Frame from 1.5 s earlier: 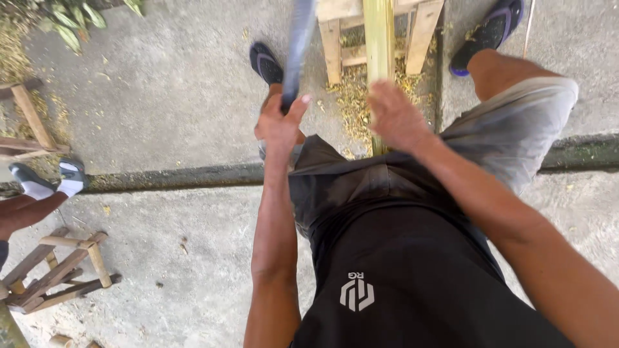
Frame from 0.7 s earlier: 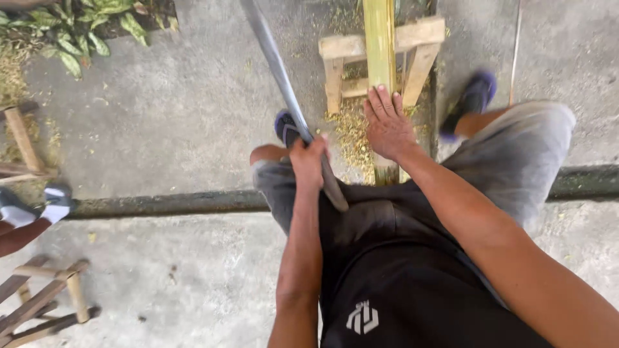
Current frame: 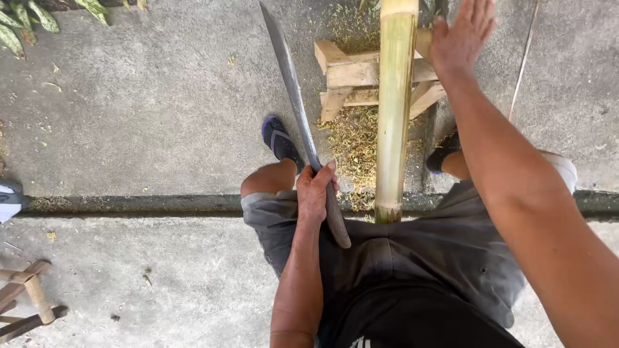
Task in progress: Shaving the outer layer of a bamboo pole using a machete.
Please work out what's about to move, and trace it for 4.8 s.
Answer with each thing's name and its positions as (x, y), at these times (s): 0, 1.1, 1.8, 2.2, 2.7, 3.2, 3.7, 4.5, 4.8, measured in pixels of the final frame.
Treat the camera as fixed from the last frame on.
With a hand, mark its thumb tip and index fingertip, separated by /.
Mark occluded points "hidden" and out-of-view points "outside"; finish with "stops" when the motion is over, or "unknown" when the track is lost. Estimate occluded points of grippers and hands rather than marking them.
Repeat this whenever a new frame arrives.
machete with wooden handle: (302, 121) (437, 107) (410, 6) (401, 27) (403, 24) (403, 21) (408, 37) (408, 39) (405, 17)
left hand: (332, 164)/(328, 170) (403, 167)/(393, 171) (372, 20)/(350, 34) (375, 27)/(349, 33) (380, 26)/(353, 31) (380, 25)/(352, 31) (379, 38)/(351, 45) (373, 39)/(347, 47) (370, 35)/(344, 38)
right hand: (441, 19)/outside (470, 93)/(460, 100) unknown

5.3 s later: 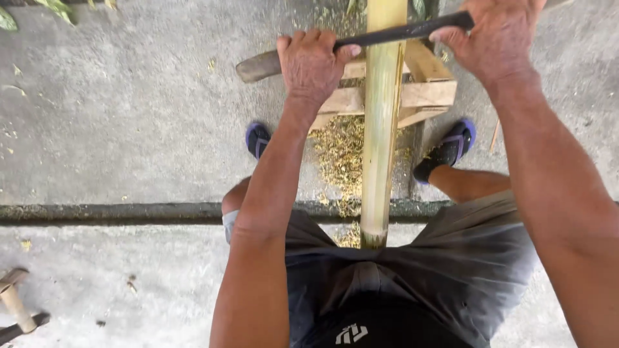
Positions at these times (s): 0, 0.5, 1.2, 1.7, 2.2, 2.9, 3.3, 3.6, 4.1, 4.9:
machete with wooden handle: (397, 34) (393, 39) (400, 39) (403, 70) (404, 52) (406, 41) (393, 121) (303, 179) (291, 141) (285, 195)
left hand: (359, 61)/(330, 65) (359, 60)/(331, 66) (360, 63)/(333, 67) (360, 71)/(335, 67) (359, 71)/(337, 68) (364, 56)/(336, 56) (341, 158)/(319, 161) (331, 182)/(318, 183) (317, 175)/(311, 179) (320, 231)/(307, 222)
right hand: (439, 58)/(469, 47) (440, 64)/(470, 45) (440, 56)/(465, 51) (439, 70)/(467, 62) (445, 71)/(469, 71) (441, 56)/(464, 45) (416, 140)/(445, 105) (374, 160)/(416, 130) (357, 180)/(383, 158) (379, 203)/(392, 184)

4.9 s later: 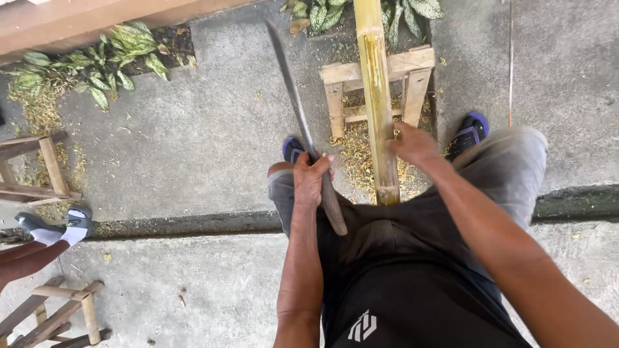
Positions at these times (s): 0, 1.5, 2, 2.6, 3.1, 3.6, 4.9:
machete with wooden handle: (303, 126) (379, 146) (360, 85) outside (364, 1) (374, 31) (369, 73)
bamboo pole: (376, 87) (379, 70) stops
left hand: (332, 156)/(322, 154) (367, 190)/(366, 194) (329, 117)/(316, 125) (341, 4)/(327, 20) (348, 7)/(327, 17) (352, 39)/(332, 54) (334, 88)/(318, 103)
right hand: (385, 142)/(396, 129) (389, 129)/(388, 134) (389, 86)/(384, 47) outside outside unknown

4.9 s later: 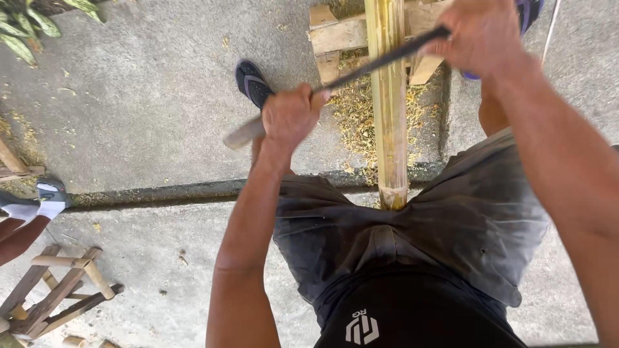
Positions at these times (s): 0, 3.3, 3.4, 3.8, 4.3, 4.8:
machete with wooden handle: (372, 66) (376, 35) (376, 31) (375, 58) (376, 41) (384, 79)
left hand: (326, 91)/(307, 107) (353, 56)/(330, 67) (353, 52)/(331, 63) (348, 77)/(327, 79) (350, 66)/(324, 74) (347, 97)/(322, 108)

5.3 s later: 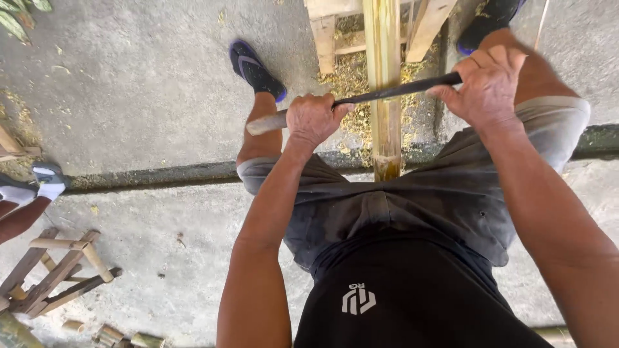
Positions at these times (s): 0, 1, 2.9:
machete with wooden handle: (392, 92) (389, 130) (395, 75)
left hand: (354, 108)/(327, 114) (349, 150)/(329, 145) (361, 92)/(329, 103)
right hand: (433, 90)/(467, 80) (425, 133)/(451, 119) (436, 72)/(464, 58)

